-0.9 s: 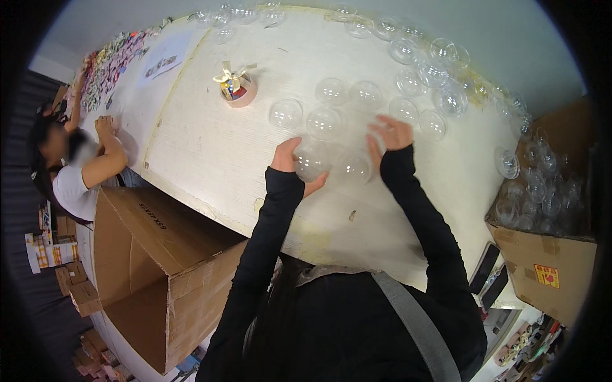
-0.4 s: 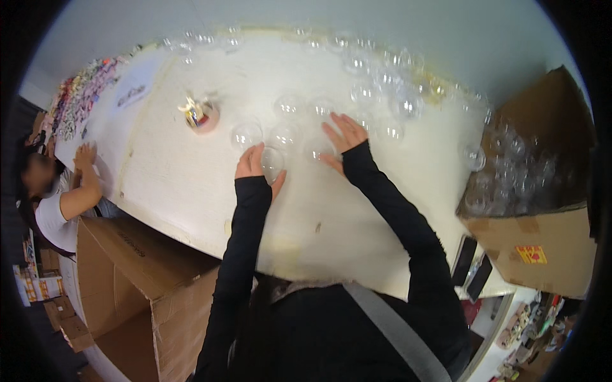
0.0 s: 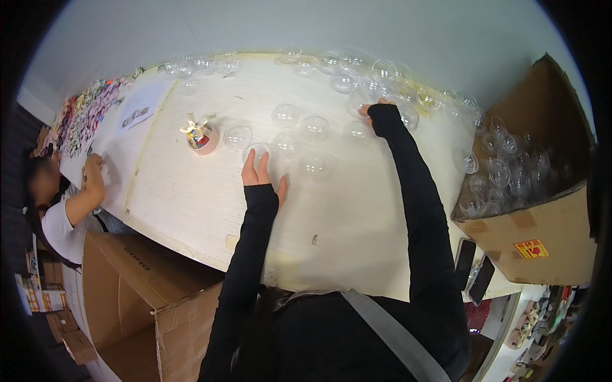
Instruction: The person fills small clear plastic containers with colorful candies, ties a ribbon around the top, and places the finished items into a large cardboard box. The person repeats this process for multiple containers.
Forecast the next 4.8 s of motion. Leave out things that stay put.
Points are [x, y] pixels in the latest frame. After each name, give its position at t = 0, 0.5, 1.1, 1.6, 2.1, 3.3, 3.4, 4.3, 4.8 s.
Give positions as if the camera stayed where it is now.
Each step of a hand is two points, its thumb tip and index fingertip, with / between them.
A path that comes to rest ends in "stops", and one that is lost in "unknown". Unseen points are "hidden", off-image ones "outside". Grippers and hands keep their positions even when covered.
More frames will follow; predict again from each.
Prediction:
clear plastic dome: [256, 157] [217, 163] stops
clear plastic dome: [315, 167] [285, 144] [260, 120] stops
clear plastic dome: [285, 146] [261, 129] [247, 102] stops
clear plastic dome: [361, 103] [340, 171] [285, 158] [245, 144] stops
clear plastic dome: [358, 133] [358, 133] [358, 133] [316, 142] [313, 157] [285, 131] stops
clear plastic dome: hidden hidden hidden hidden hidden [300, 176] [291, 192] [264, 162] [264, 162]
clear plastic dome: hidden hidden hidden hidden hidden hidden [314, 186] [321, 173] [333, 193]
left hand: [285, 176]/[267, 153] [300, 168]/[299, 151] [331, 182]/[318, 151] [329, 156]/[301, 125] [325, 168]/[297, 136] [311, 188]/[291, 155] [304, 204]/[285, 171] [323, 193]/[305, 165] [288, 214]/[281, 188]
right hand: [366, 116]/[363, 112] [345, 167]/[341, 150] [379, 136]/[395, 116] [314, 144]/[322, 119] [344, 141]/[353, 119] [315, 166]/[307, 162] [323, 177]/[318, 172] [346, 175]/[343, 178] [342, 188]/[344, 170]

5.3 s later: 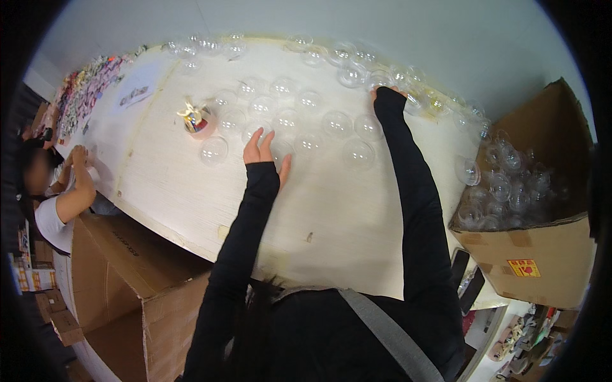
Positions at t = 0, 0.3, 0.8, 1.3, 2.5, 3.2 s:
clear plastic dome: [380, 83] [300, 165] [267, 189] [250, 208] [263, 153] hidden
clear plastic dome: hidden hidden [342, 204] [297, 219] [296, 170] hidden
left hand: [287, 159]/[271, 135] [315, 183]/[287, 143] [282, 200]/[259, 166] [260, 225]/[248, 186] [250, 170]/[210, 147] [277, 148]/[252, 126]
right hand: [374, 93]/[380, 89] [322, 157]/[319, 161] [342, 187]/[344, 182] [310, 214]/[304, 200] [288, 189]/[285, 164] [322, 125]/[327, 106]

